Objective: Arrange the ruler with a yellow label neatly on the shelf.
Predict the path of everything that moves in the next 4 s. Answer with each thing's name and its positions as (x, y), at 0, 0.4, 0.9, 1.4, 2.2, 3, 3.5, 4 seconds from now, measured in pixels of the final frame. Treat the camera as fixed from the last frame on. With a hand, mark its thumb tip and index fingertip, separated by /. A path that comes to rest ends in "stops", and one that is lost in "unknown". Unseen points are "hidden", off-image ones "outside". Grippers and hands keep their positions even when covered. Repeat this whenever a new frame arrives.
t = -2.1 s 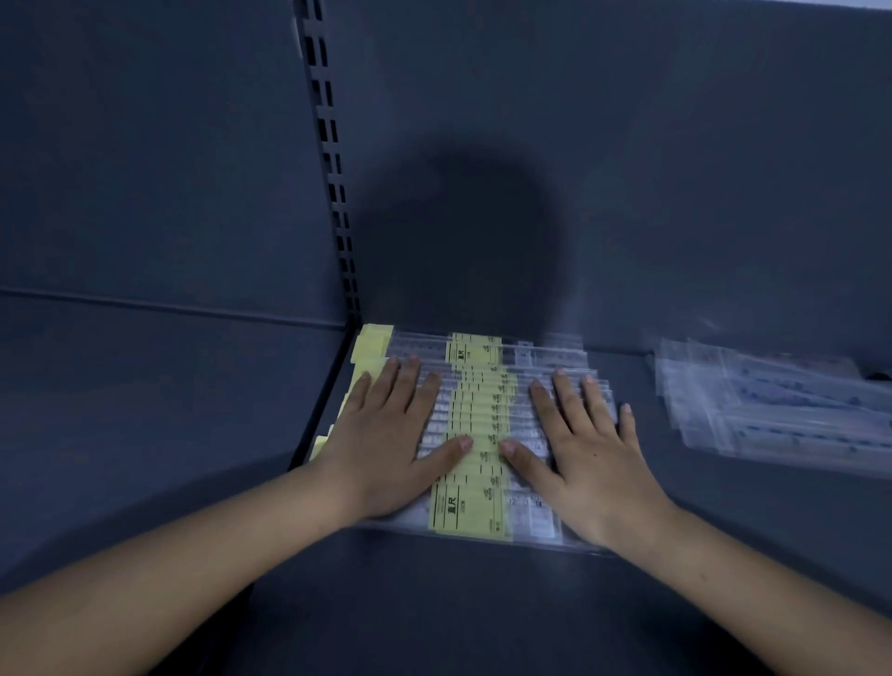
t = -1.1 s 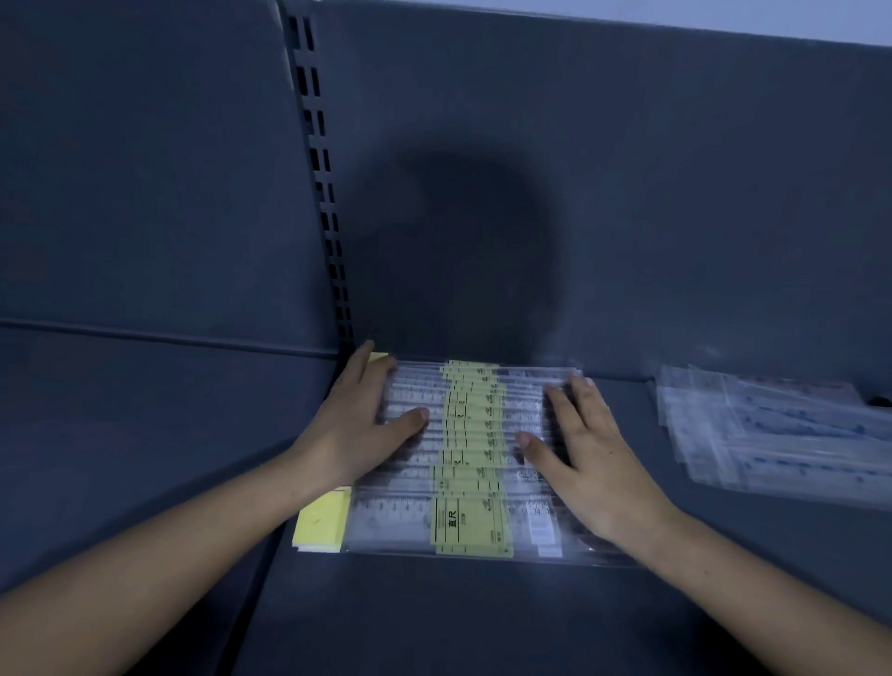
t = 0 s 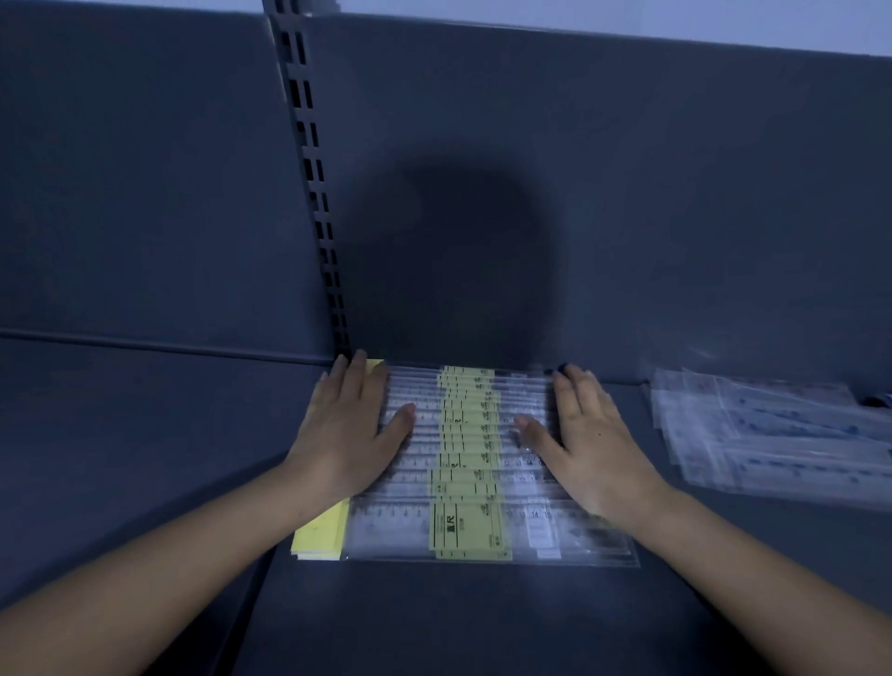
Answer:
stack of yellow-label rulers: (468, 454) (467, 455) (466, 457) (464, 463) (458, 466) (464, 462) (469, 474) (466, 464)
left hand: (408, 400)/(383, 350) (413, 425)/(382, 362) (414, 427)/(390, 389) (365, 373)/(396, 395) (408, 574)/(433, 514) (359, 617)/(392, 598) (402, 508)/(382, 430) (370, 393)/(360, 371)
right hand: (517, 414)/(555, 363) (528, 441)/(569, 386) (511, 446)/(565, 385) (531, 465)/(581, 401) (513, 570)/(497, 508) (549, 559)/(532, 574) (551, 479)/(572, 426) (582, 399)/(575, 385)

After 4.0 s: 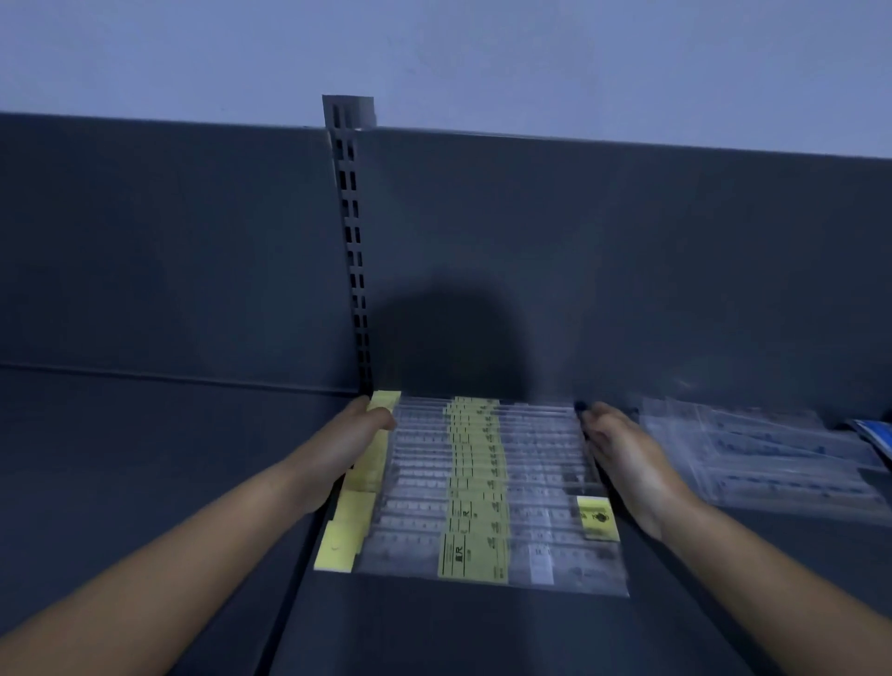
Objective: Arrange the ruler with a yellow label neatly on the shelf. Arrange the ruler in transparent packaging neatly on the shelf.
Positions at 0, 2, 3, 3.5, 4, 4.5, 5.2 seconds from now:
stack of yellow-label rulers: (477, 479) (479, 482) (473, 482) (469, 481) (458, 476) stops
stack of rulers in transparent packaging: (760, 459) (760, 459) (760, 459) (760, 459) (747, 455) (748, 456) (739, 473)
left hand: (393, 416)/(383, 400) (388, 395)/(374, 404) (445, 455)/(419, 390) (457, 437)/(425, 439) (746, 494)/(697, 416) (767, 506)/(678, 405) (727, 454)/(713, 426)
right hand: (576, 420)/(570, 409) (521, 437)/(555, 404) (499, 469)/(520, 412) (513, 450)/(511, 466) (816, 497)/(799, 414) (840, 492)/(786, 406) (801, 459)/(803, 412)

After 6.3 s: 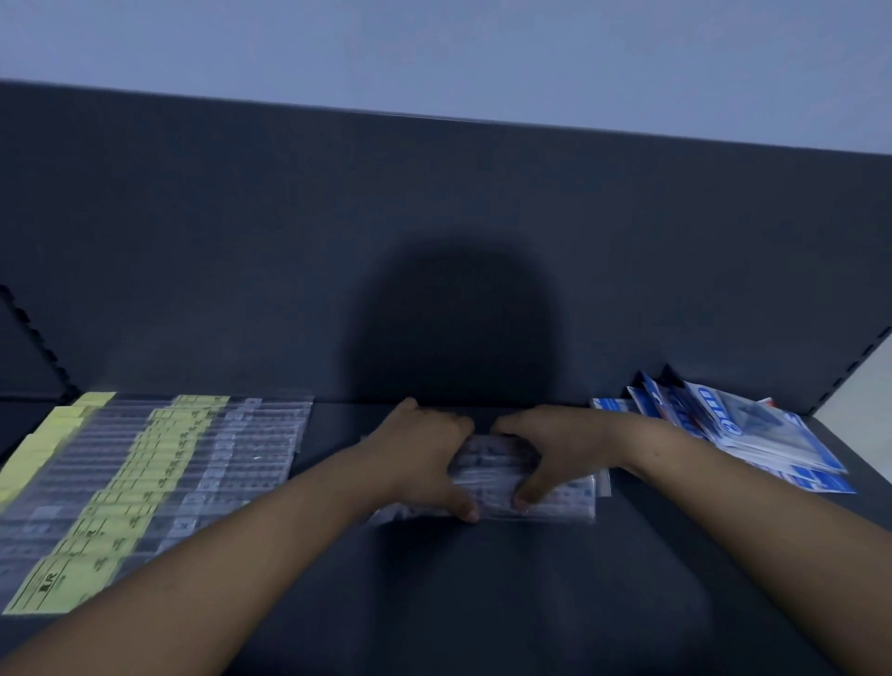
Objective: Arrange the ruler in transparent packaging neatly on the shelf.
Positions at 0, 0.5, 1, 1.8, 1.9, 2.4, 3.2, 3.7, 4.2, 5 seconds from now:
stack of rulers in transparent packaging: (488, 479) (479, 470) (471, 465) (483, 471) (483, 471) (479, 472) (482, 472) (477, 475) (474, 475) (468, 466)
single ruler in transparent packaging: hidden hidden hidden hidden hidden hidden hidden (513, 434) (541, 383) (572, 277)
left hand: (485, 507)/(469, 443) (482, 478)/(479, 425) (485, 501)/(453, 451) (459, 506)/(474, 435) (456, 500)/(473, 431) (486, 497)/(482, 419) (478, 502)/(477, 438) (478, 495)/(472, 433) (477, 494)/(468, 435) (477, 483)/(474, 412)
right hand: (514, 502)/(492, 453) (488, 486)/(472, 418) (498, 505)/(496, 444) (484, 517)/(497, 448) (481, 517)/(501, 445) (480, 503)/(487, 418) (577, 478)/(567, 480) (551, 441)/(553, 399) (593, 332)/(570, 335) (546, 252)/(566, 217)

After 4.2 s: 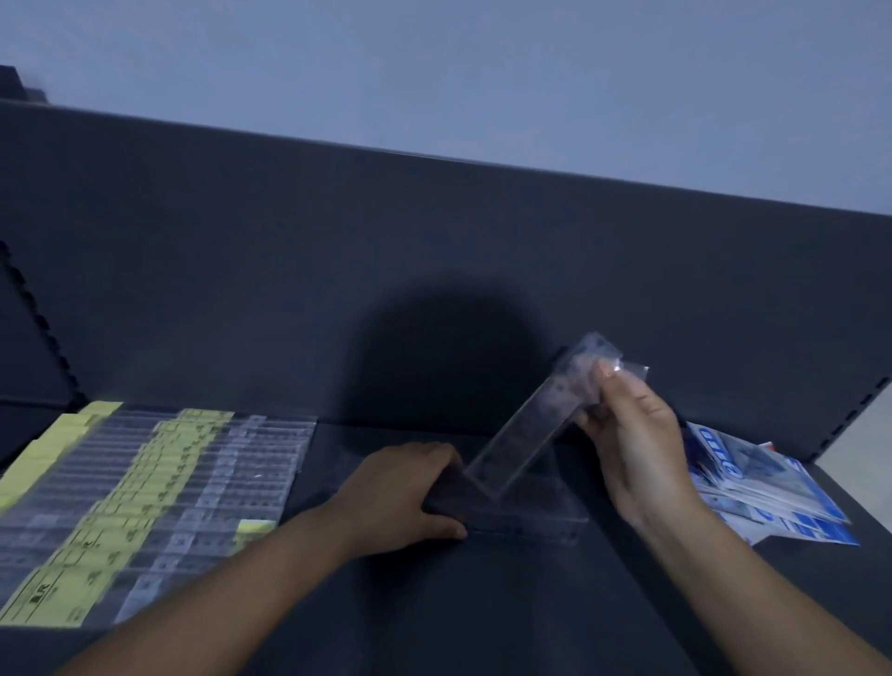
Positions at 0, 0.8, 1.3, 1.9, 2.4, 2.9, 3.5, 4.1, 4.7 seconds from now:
stack of rulers in transparent packaging: (474, 505) (468, 496) (473, 497) (478, 497) (476, 492) (464, 494) (463, 482) (458, 467) (459, 458)
single ruler in transparent packaging: (544, 415) (577, 314) (475, 450) hidden hidden hidden hidden hidden hidden
left hand: (476, 525)/(469, 464) (476, 514)/(475, 441) (469, 531)/(448, 488) (474, 519)/(469, 453) (474, 522)/(473, 453) (443, 521)/(440, 452) (414, 503)/(416, 456) (455, 489)/(466, 431) (439, 485)/(465, 432)
right hand: (596, 368)/(574, 370) (553, 289)/(574, 258) (470, 400)/(473, 433) (543, 485)/(556, 478) (560, 518)/(584, 531) (499, 528)/(501, 467) (533, 500)/(508, 453) (499, 514)/(468, 425) (498, 485)/(490, 449)

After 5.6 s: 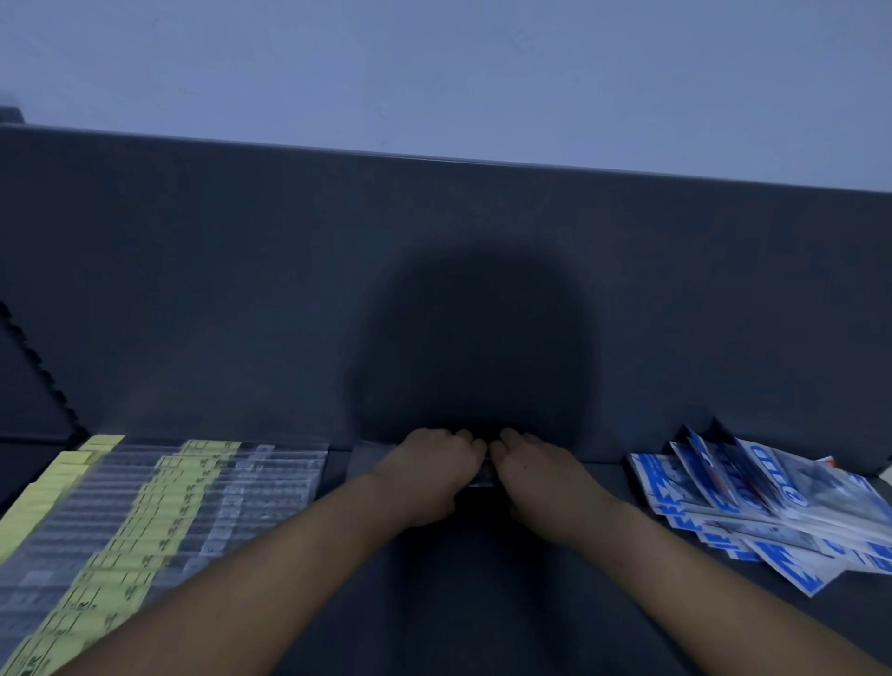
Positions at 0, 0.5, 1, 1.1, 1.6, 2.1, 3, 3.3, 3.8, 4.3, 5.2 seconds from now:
stack of rulers in transparent packaging: (471, 468) (466, 476) (466, 484) (467, 486) (460, 483) (463, 501) (462, 524) (460, 529) (458, 536) (459, 532) (458, 543)
left hand: (455, 473)/(474, 451) (452, 469)/(471, 453) (454, 479)/(469, 462) (460, 497)/(468, 467) (457, 504)/(473, 456) (493, 563)/(471, 456) (482, 516)/(460, 448) (481, 526)/(461, 465) (485, 524)/(451, 462) (477, 518)/(450, 451) (464, 528)/(450, 457)
right hand: (506, 477)/(485, 451) (513, 478)/(487, 460) (514, 487)/(488, 462) (515, 492)/(486, 463) (518, 505)/(493, 469) (475, 561)/(485, 457) (481, 514)/(494, 447) (495, 528)/(486, 446) (488, 538)/(484, 455) (484, 538)/(481, 456) (498, 560)/(486, 462)

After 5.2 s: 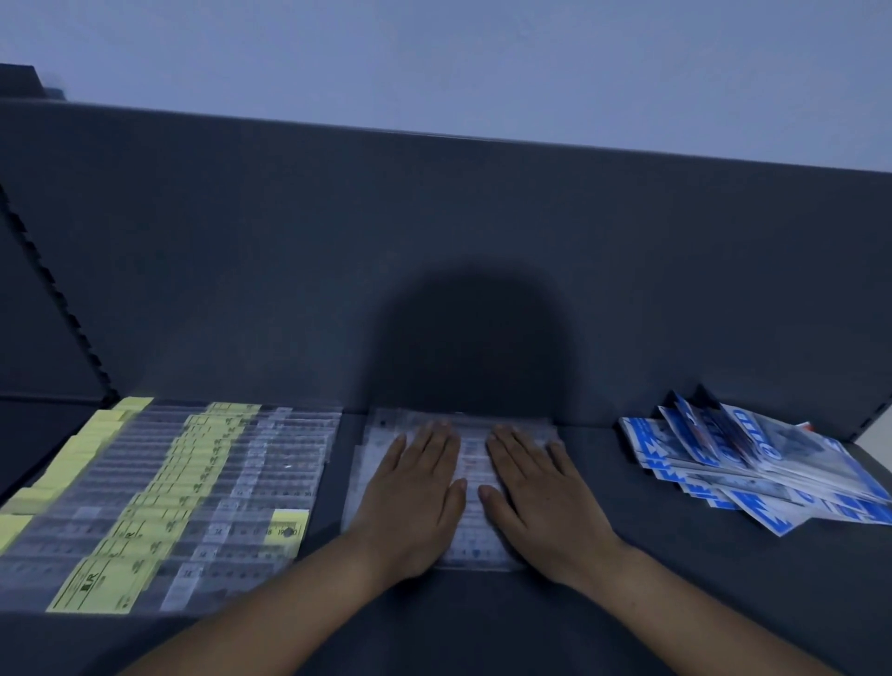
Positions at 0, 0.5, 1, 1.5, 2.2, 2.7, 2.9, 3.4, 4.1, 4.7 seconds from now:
stack of rulers in transparent packaging: (463, 488) (465, 492) (464, 499) (463, 505) (464, 511) (465, 512) (465, 513) (469, 515) (474, 514) (465, 521)
left hand: (468, 472)/(455, 415) (443, 492)/(432, 415) (426, 534)/(414, 438) (449, 560)/(442, 448) (457, 518)/(447, 425) (481, 504)/(449, 418) (481, 495)/(447, 425) (473, 494)/(438, 420) (461, 498)/(417, 418) (433, 507)/(406, 423)
right hand: (500, 493)/(488, 421) (522, 459)/(511, 418) (518, 496)/(525, 482) (501, 566)/(509, 458) (514, 520)/(516, 430) (502, 496)/(522, 425) (498, 494)/(519, 426) (495, 483)/(526, 420) (502, 475)/(543, 424) (504, 504)/(540, 447)

